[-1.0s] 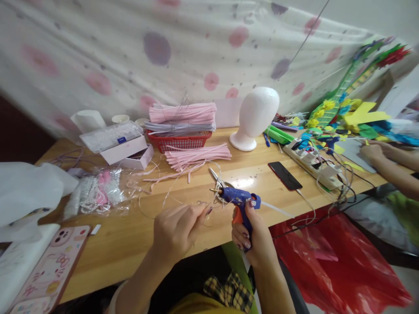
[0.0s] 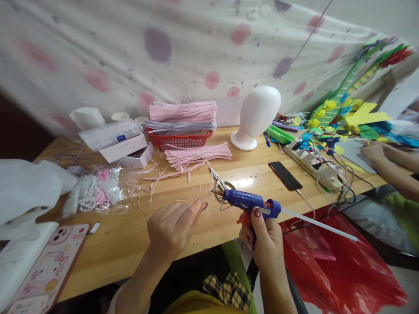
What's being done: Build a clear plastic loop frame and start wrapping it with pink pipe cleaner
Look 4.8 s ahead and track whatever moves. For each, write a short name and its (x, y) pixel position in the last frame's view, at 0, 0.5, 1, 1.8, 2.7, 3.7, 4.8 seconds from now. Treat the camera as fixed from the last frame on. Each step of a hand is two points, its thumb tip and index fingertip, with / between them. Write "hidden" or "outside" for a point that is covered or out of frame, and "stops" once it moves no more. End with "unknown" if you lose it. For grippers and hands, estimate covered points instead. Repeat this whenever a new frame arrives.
blue hot glue gun: (250, 203) (252, 202) (258, 195) (251, 196) (238, 205) (247, 202) (246, 229)
clear plastic loop frame: (169, 190) (170, 192) (167, 187) (168, 185) (171, 193) (163, 201) (162, 224)
left hand: (201, 205)/(201, 204) (202, 208)/(203, 206) (204, 211)/(204, 211) (206, 210)/(203, 207) (214, 209)/(211, 214) (207, 222)/(206, 222) (197, 249)/(195, 253)
right hand: (254, 207)/(253, 232) (255, 207)/(251, 233) (261, 200)/(257, 222) (260, 197)/(253, 212) (247, 205)/(234, 224) (255, 207)/(242, 216) (250, 238)/(248, 256)

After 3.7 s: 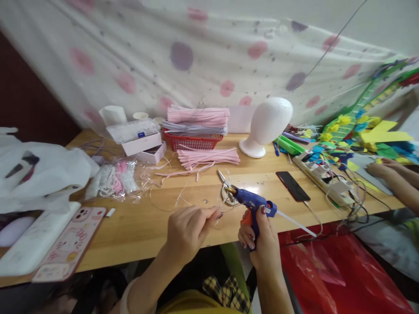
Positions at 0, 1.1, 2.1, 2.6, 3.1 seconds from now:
blue hot glue gun: (254, 203) (252, 226) (263, 227) (255, 227) hidden
clear plastic loop frame: (178, 192) (176, 211) (182, 208) (182, 204) (186, 200)
left hand: (216, 215)/(214, 215) (205, 238)/(203, 240) (214, 235)/(207, 237) (213, 229)/(207, 231) (208, 228)/(204, 230)
right hand: (261, 207)/(248, 216) (255, 233)/(251, 253) (269, 236)/(258, 248) (261, 233)/(252, 250) unknown

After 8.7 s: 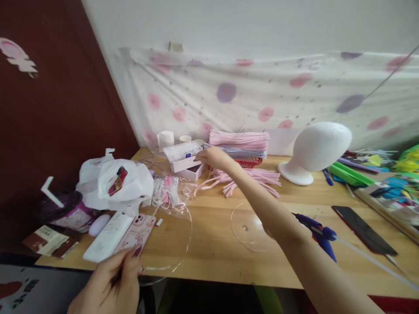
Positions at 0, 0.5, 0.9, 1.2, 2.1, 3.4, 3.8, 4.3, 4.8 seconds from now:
clear plastic loop frame: (167, 240) (216, 219) (218, 200) (209, 190) (211, 183) (235, 203) (240, 204) (236, 197) (236, 196)
thin pale ribbon: hidden (239, 177) (254, 184) (223, 178) (231, 174) (253, 192) (251, 209) (248, 191) (247, 189)
left hand: (128, 253)/(127, 252) (200, 207)/(200, 214) (196, 197)/(196, 194) (199, 198)/(203, 197) (220, 206)/(223, 206) (231, 209)/(234, 214) (235, 210)/(236, 214) (234, 208)/(233, 213) (226, 207)/(229, 210)
right hand: (199, 158)/(198, 163) (276, 170)/(271, 173) (280, 186)/(276, 188) (242, 186)/(239, 190) (255, 186)/(251, 191) (277, 201)/(276, 207) (265, 212)/(260, 214) (270, 204)/(262, 204) (268, 198)/(262, 198)

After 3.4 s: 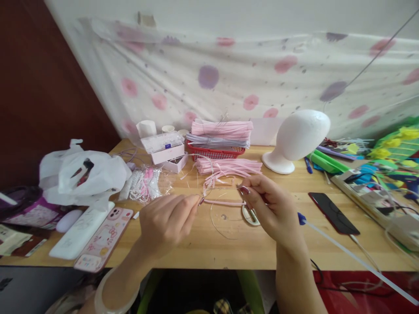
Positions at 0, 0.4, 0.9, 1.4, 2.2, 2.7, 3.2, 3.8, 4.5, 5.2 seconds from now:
clear plastic loop frame: (200, 192) (205, 193) (202, 186) (202, 185) (207, 195) (211, 202) (212, 208) (212, 210) (218, 209) (224, 215)
thin pale ribbon: (219, 180) (215, 198) (214, 180) (213, 178) (214, 199) (216, 200) (231, 185) (231, 184) (231, 186) (232, 191)
left hand: (195, 199)/(197, 203) (199, 199)/(200, 203) (198, 197)/(196, 203) (190, 197)/(192, 199) (190, 195)/(193, 197) (196, 197)/(198, 197) (199, 202)/(201, 203) (202, 208)/(206, 209) (204, 205)/(207, 208) (208, 209)/(211, 211)
right hand: (243, 189)/(241, 195) (230, 200)/(225, 202) (236, 192)/(230, 192) (234, 186)/(228, 186) (236, 195)/(227, 193) (235, 203)/(227, 202) (255, 190)/(250, 197) (258, 197)/(253, 206) (252, 204)/(246, 210) (249, 213)/(243, 206)

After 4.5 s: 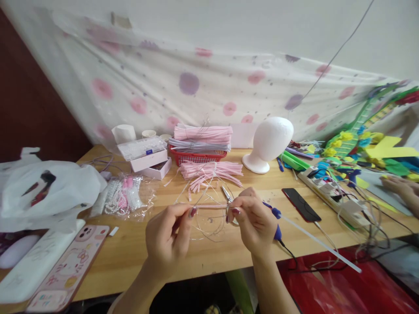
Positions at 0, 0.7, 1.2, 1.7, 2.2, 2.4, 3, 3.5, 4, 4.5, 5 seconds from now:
clear plastic loop frame: (203, 214) (209, 219) (204, 216) (176, 197) (168, 172) (172, 169) (185, 160) (184, 163) (186, 164) (187, 161) (175, 164)
thin pale ribbon: (215, 190) (216, 194) (211, 195) (239, 198) (206, 165) (205, 162) (210, 167) (213, 168) (214, 172) (219, 182) (215, 181)
left hand: (189, 212)/(192, 214) (194, 215)/(196, 217) (190, 213)/(193, 217) (188, 209)/(189, 209) (177, 208)/(184, 210) (179, 217)/(180, 215) (191, 212)/(183, 209) (195, 210)/(188, 207) (192, 207)/(185, 209) (188, 202)/(192, 201) (184, 200)/(192, 198)
right hand: (235, 205)/(230, 212) (232, 214)/(227, 208) (232, 215)/(225, 216) (303, 191)/(297, 190) (236, 193)/(227, 194) (229, 192)/(223, 197) (220, 194)/(216, 202) (222, 199)/(216, 208) (218, 206)/(214, 215) (231, 214)/(229, 218) (232, 209)/(229, 217)

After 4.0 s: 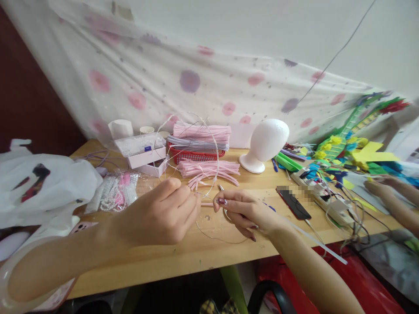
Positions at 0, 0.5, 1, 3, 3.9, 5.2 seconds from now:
clear plastic loop frame: (189, 161) (190, 158) (179, 161) hidden (179, 248) (203, 211)
thin pale ribbon: (217, 170) (221, 179) (218, 179) (209, 154) hidden hidden
left hand: (196, 204)/(187, 206) (191, 198)/(195, 197) (188, 197)/(196, 194) unknown
right hand: (220, 203)/(216, 211) (232, 210)/(230, 215) (233, 206)/(230, 214) (220, 165)/(218, 168) (172, 219)/(169, 220) (236, 207)/(237, 195)

